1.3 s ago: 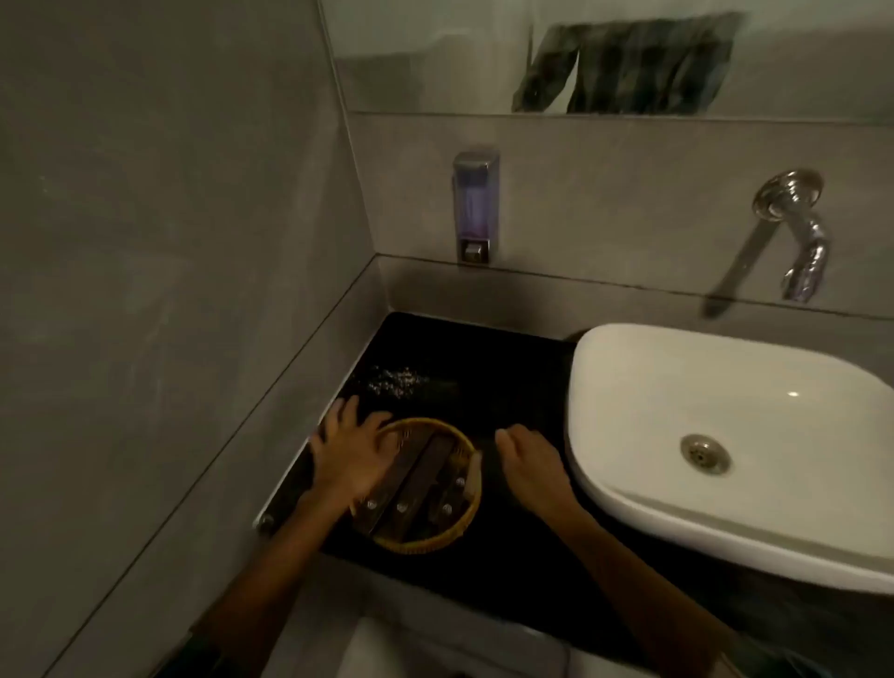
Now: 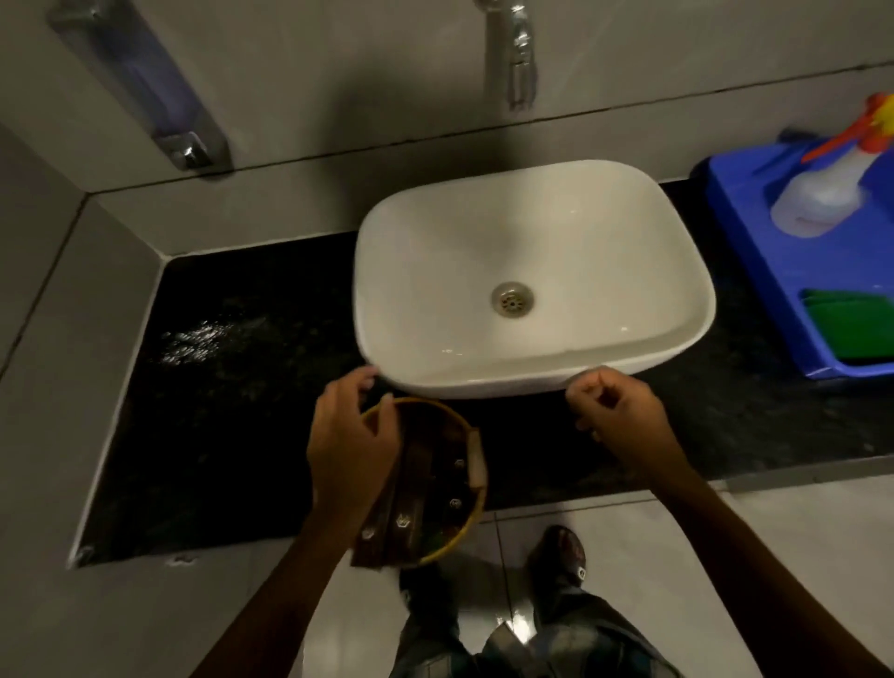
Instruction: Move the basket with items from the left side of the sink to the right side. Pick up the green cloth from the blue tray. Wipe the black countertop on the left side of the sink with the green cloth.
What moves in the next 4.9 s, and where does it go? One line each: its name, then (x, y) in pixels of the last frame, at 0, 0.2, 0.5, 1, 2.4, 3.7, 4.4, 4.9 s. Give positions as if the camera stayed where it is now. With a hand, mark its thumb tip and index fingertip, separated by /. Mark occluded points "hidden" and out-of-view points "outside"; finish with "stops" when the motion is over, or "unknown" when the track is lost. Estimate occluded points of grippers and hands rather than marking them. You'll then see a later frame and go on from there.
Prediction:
folded green cloth: (855, 324) (855, 324) (855, 324) (840, 325) (259, 377) (158, 349) (180, 354) (263, 293)
left hand: (403, 392)/(390, 362) (604, 329)/(607, 302) (824, 340)/(828, 324) (840, 358)/(821, 351) (183, 432)/(160, 416) (185, 448)/(153, 434) (182, 452)/(147, 442) (192, 445)/(159, 437)
right hand: (578, 388)/(581, 393) (728, 334)/(729, 339) outside (856, 313)/outside (243, 397)/(248, 356) (149, 376)/(138, 358) (181, 391)/(168, 371) (241, 316)/(240, 290)

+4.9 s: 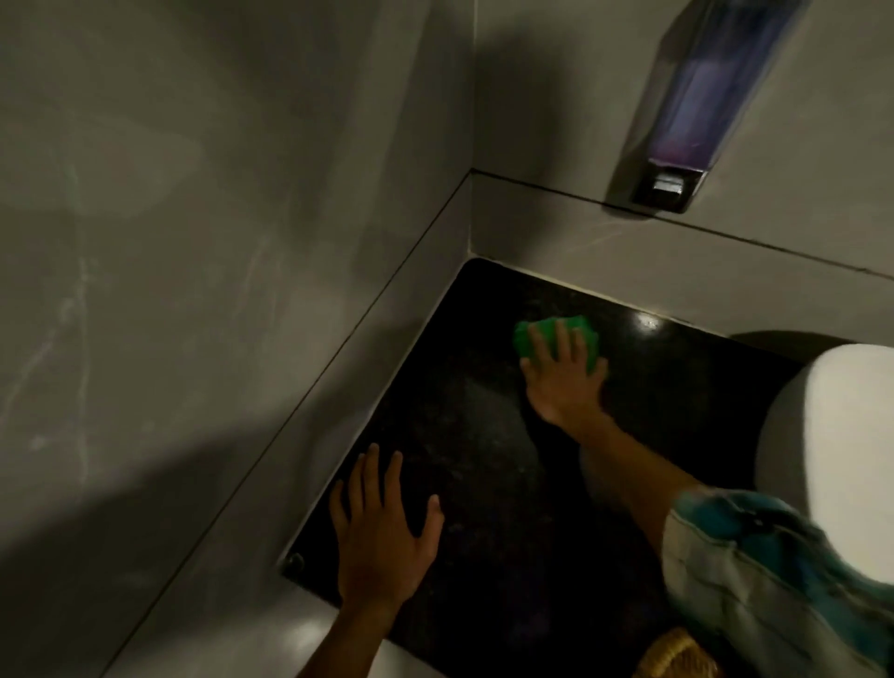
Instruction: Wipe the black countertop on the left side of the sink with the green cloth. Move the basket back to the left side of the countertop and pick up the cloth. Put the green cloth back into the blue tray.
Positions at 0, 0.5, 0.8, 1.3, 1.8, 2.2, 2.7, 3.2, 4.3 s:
round wicker basket with toiletries: (684, 664) (684, 664) (684, 664) (684, 664) (684, 664) outside (558, 598) (483, 524) (483, 524)
folded green cloth: (556, 345) (437, 517) (639, 429) (482, 393) (595, 403) (595, 403) (595, 403) (595, 403) (832, 424)
left hand: (430, 494)/(393, 454) (371, 562)/(356, 514) (425, 539)/(410, 489) (441, 501)/(433, 468) (444, 500)/(434, 464) outside/(617, 663) (482, 527)/(471, 500) (506, 410)/(490, 381) (879, 422)/(849, 393)
right hand: (524, 360)/(533, 327) (434, 566)/(424, 518) (600, 439)/(623, 404) (476, 417)/(478, 375) (559, 471)/(596, 418) outside (666, 665)/(665, 635) (629, 459)/(642, 459) outside

